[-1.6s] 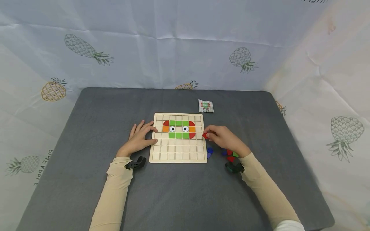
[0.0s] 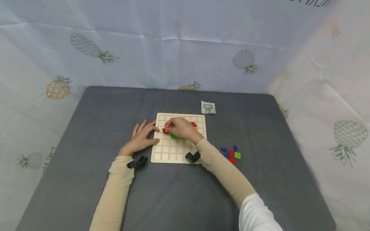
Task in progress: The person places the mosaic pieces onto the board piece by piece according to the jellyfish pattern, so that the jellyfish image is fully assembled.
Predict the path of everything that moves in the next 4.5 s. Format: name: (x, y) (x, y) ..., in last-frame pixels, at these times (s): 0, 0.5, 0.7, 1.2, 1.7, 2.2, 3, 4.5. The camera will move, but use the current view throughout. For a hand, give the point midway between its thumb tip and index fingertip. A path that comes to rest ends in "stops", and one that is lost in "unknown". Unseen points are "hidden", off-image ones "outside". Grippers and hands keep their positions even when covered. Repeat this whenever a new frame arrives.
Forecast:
right hand: (165, 131) (167, 135) (168, 135) (169, 132) (178, 122) (198, 116) (222, 135) (237, 153)

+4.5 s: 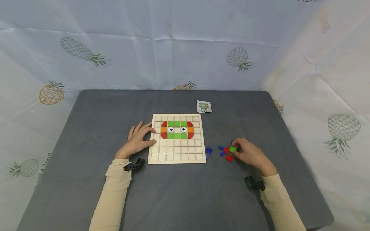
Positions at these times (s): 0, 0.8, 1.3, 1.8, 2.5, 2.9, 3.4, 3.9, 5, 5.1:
green square mosaic piece: (233, 149) (195, 133) (182, 139) (176, 143) stops
right hand: (233, 151) (197, 138) (180, 142) (177, 146) (175, 140) (176, 140) (184, 137) (202, 132) (227, 147) (227, 148)

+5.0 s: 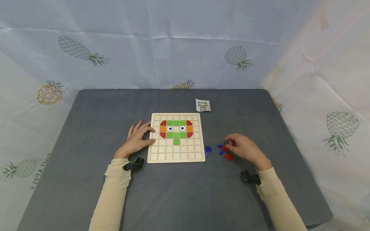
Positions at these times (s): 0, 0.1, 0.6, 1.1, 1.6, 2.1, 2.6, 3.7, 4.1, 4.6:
red quarter-circle mosaic piece: (225, 149) (225, 149) (225, 147) (225, 143) (212, 130) (199, 127) (188, 131) (183, 141) stops
right hand: (226, 145) (226, 147) (226, 149) (225, 145) (211, 133) (198, 127) (187, 132) (183, 142) (183, 141) (199, 136)

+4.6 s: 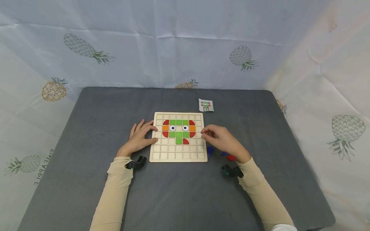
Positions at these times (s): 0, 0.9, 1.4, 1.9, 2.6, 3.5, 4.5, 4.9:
red quarter-circle mosaic piece: (231, 158) (231, 158) (231, 157) (232, 157) (224, 135) (185, 126) (172, 142) (172, 141)
right hand: (202, 137) (230, 149) (230, 156) (232, 160) (223, 138) (185, 125) (172, 141) (171, 141)

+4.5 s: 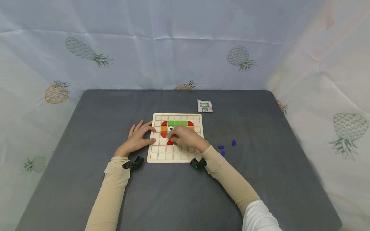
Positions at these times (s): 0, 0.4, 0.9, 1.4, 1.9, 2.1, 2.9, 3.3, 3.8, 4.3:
blue semicircle mosaic piece: (208, 148) (208, 148) (208, 148) (208, 148) (208, 148) (208, 148) (201, 136) (189, 142) (184, 147) (184, 148)
right hand: (169, 141) (168, 141) (175, 131) (201, 130) (208, 143) (210, 149) (200, 138) (189, 141) (182, 147) (182, 147)

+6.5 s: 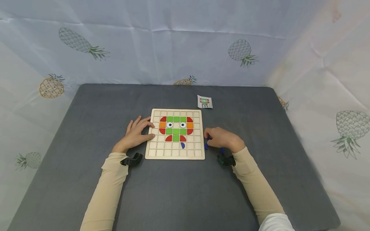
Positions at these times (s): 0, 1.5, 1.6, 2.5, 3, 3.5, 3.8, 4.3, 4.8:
blue semicircle mosaic piece: (208, 139) (184, 151) stops
right hand: (207, 142) (181, 152) (182, 152) (183, 152) (182, 141) (183, 145) (181, 145) (185, 146) (196, 133)

